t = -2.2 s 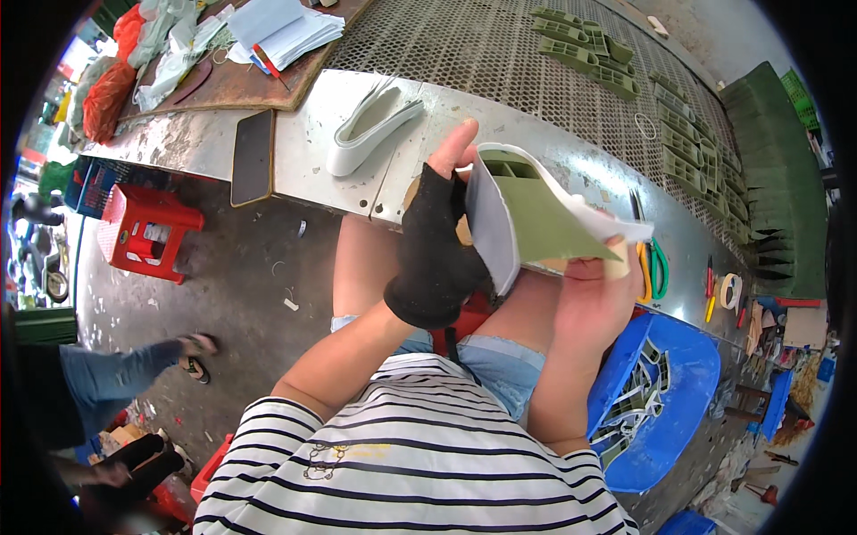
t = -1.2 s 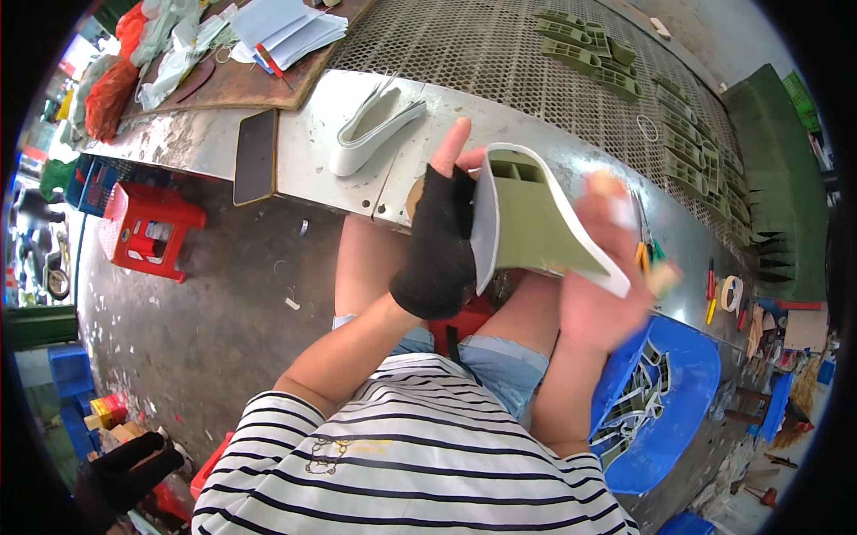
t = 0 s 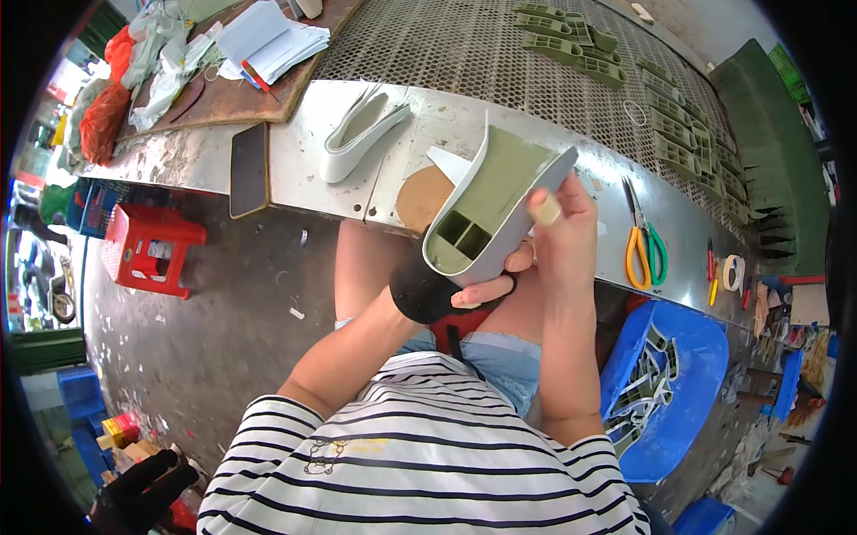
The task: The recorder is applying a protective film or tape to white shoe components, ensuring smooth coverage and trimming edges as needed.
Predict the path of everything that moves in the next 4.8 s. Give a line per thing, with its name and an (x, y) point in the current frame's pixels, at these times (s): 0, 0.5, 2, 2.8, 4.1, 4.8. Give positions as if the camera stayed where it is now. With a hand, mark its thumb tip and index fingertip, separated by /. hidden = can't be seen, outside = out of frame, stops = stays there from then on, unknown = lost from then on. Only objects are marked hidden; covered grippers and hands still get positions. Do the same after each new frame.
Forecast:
green plastic wedge heel: (493, 201) (501, 222) (473, 167) (482, 157) (480, 149) (508, 176)
silver-white covering strip: (502, 241) (523, 253) (441, 187) (454, 167) (451, 158) (479, 171)
left hand: (476, 210)/(523, 218) (465, 201)/(525, 226) (420, 160)/(494, 179) (423, 156)/(480, 156) (419, 168)/(472, 162) (451, 185)/(484, 200)
right hand: (528, 194)/(528, 157) (555, 174)/(545, 168) (491, 213)/(488, 171) (498, 206)/(507, 162) (489, 195)/(490, 161) (463, 219)/(534, 124)

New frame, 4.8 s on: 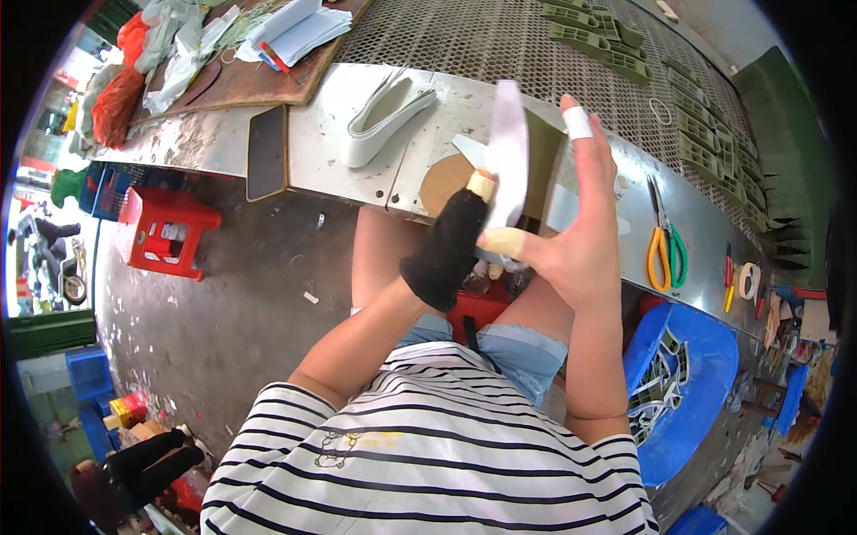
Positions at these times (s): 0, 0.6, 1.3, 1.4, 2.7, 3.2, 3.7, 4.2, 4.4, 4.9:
green plastic wedge heel: (536, 167) (531, 222) (469, 124) (472, 126) (500, 145) (524, 141) (507, 185) (516, 250) (501, 264) (501, 239)
silver-white covering strip: (506, 160) (504, 204) (463, 108) (467, 108) (496, 71) (501, 98) (493, 134) (532, 209) (511, 230) (530, 184)
left hand: (477, 174)/(509, 190) (480, 191)/(504, 214) (483, 159)/(457, 111) (488, 153)/(456, 104) (458, 148)/(491, 172) (490, 197)/(495, 206) (470, 145)/(501, 145) (514, 243)/(542, 187) (503, 248)/(539, 205) (510, 230)/(532, 169)
right hand: (491, 210)/(568, 115) (540, 151)/(535, 151) (518, 209)/(529, 200) (506, 217)/(515, 208) (531, 204)/(529, 226) (548, 203)/(541, 230) (551, 183)/(541, 178) (580, 178)/(544, 164) (524, 216)/(519, 221) (555, 195)/(530, 186)

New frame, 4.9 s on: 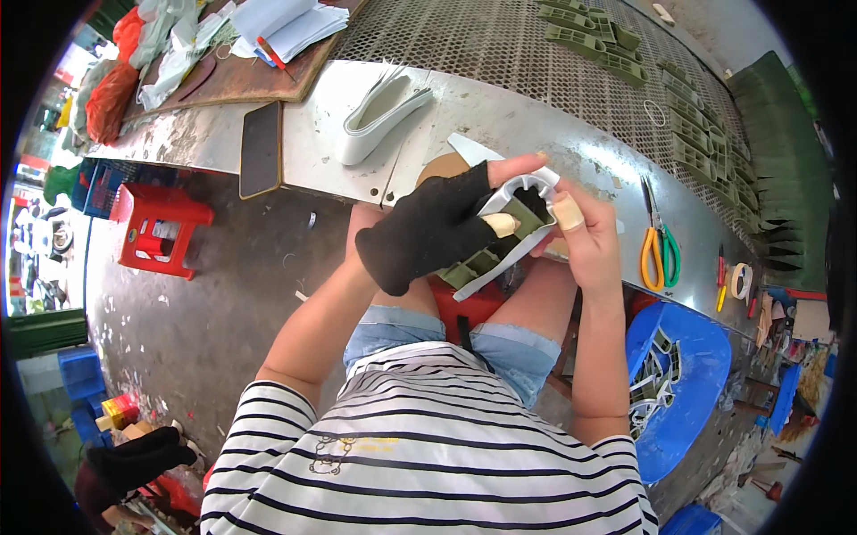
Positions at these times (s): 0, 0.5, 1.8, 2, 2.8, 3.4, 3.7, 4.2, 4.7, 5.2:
green plastic wedge heel: (501, 238) (499, 223) (516, 251) (538, 253) (593, 255) (594, 231) (621, 214) (591, 251) (572, 262) hidden
silver-white covering strip: (530, 183) (529, 188) (488, 265) (511, 267) (591, 262) (588, 244) (610, 222) (586, 251) (564, 254) hidden
left hand: (511, 229)/(533, 168) (497, 172)/(514, 146) (486, 173)/(488, 183) (506, 165)/(508, 181) (567, 312)/(574, 258) (567, 251)/(569, 242) (598, 300)/(584, 216) (557, 285)/(584, 219) (531, 286)/(547, 235) (535, 295)/(549, 273)
right hand: (555, 195)/(530, 185) (518, 217)/(529, 153) (562, 201)/(555, 191) (580, 191)/(566, 188) (620, 186)/(598, 205) (633, 181)/(604, 180) (660, 186)/(627, 176) (655, 265)/(679, 224) (579, 292)/(591, 231) (681, 308)/(692, 294)

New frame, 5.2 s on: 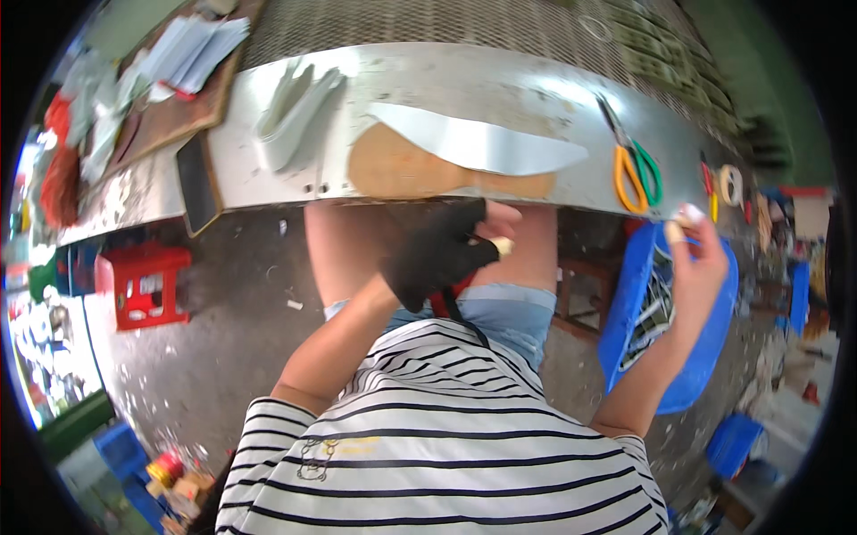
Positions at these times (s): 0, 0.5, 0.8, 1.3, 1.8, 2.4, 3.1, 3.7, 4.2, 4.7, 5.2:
silver-white covering strip: (475, 143) (439, 131) (443, 131) (589, 80) (606, 85) (334, 113) (353, 77) (378, 121) (401, 153) (406, 147) (411, 114)
green plastic wedge heel: outside outside outside outside outside outside (538, 21) (534, 154) (479, 263) (461, 251) (493, 169)
left hand: (499, 250)/(510, 222) (402, 206)/(407, 182) (403, 203)/(407, 172) (462, 189)/(470, 158) (579, 242)/(592, 181) (326, 104)/(350, 104) (346, 76)/(357, 69) (395, 123)/(413, 124) (395, 162)/(440, 132) (400, 165)/(453, 140) (362, 128)/(358, 109)
right hand: (671, 228)/(679, 210) (464, 156)/(463, 141) (470, 150)/(470, 142) (616, 90)/(603, 85) (648, 125)/(649, 91) (574, 21)/(578, 6) (550, 77)/(559, 49) (516, 210)/(539, 140) (516, 228)/(517, 172) (474, 225)/(493, 187) (496, 177)/(513, 123)

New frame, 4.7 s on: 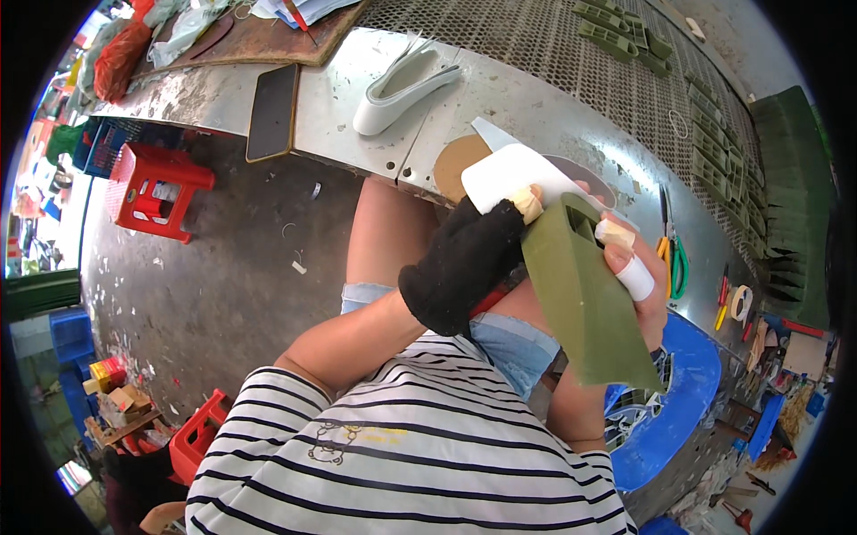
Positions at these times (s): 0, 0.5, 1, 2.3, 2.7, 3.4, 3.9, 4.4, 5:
silver-white covering strip: (525, 177) (552, 154) (576, 153) (553, 170) (581, 190) (505, 203) (505, 200) stops
green plastic wedge heel: (587, 288) (615, 233) (615, 209) (525, 178) (547, 207) (512, 160) (506, 155) stops
left hand: (527, 192)/(563, 189) (519, 148)/(520, 129) (555, 210)/(569, 148) (513, 185)/(529, 119) (531, 201)/(506, 103) (479, 150)/(537, 135) (482, 138)/(536, 128) (552, 204)/(541, 138) (476, 137)/(533, 129)
right hand: (573, 268)/(602, 245) (590, 235)/(627, 201) (600, 222)/(630, 186) (569, 248)/(535, 225) (623, 227)/(623, 205) (550, 233)/(569, 207) (550, 229)/(572, 211) (553, 222)/(573, 205) (550, 220)/(571, 204)

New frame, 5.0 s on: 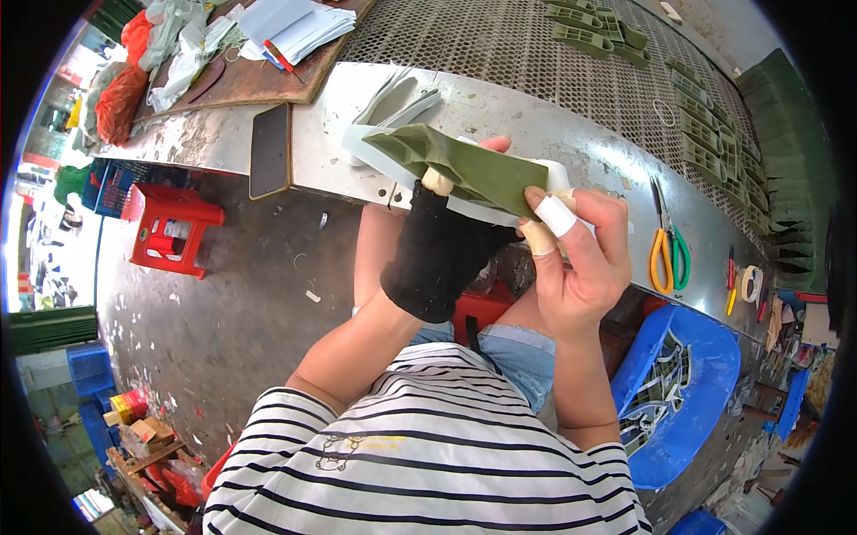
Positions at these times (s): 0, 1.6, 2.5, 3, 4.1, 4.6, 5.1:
silver-white covering strip: (479, 210) (498, 212) (515, 222) (492, 200) (537, 232) (543, 241) (500, 186)
green plastic wedge heel: (466, 167) (545, 201) (566, 219) (543, 194) (525, 187) (522, 209) (527, 198)
left hand: (439, 160)/(499, 143) (534, 217)/(461, 114) (551, 230)/(486, 131) (521, 191)/(464, 117) (499, 196)/(542, 213) (500, 192)/(551, 220) (476, 184)/(538, 218)
right hand: (522, 227)/(538, 209) (656, 276)/(638, 227) (663, 257)/(621, 201) (700, 274)/(667, 188) (549, 212)/(552, 156) (578, 166)/(565, 160) (567, 172)/(562, 160)

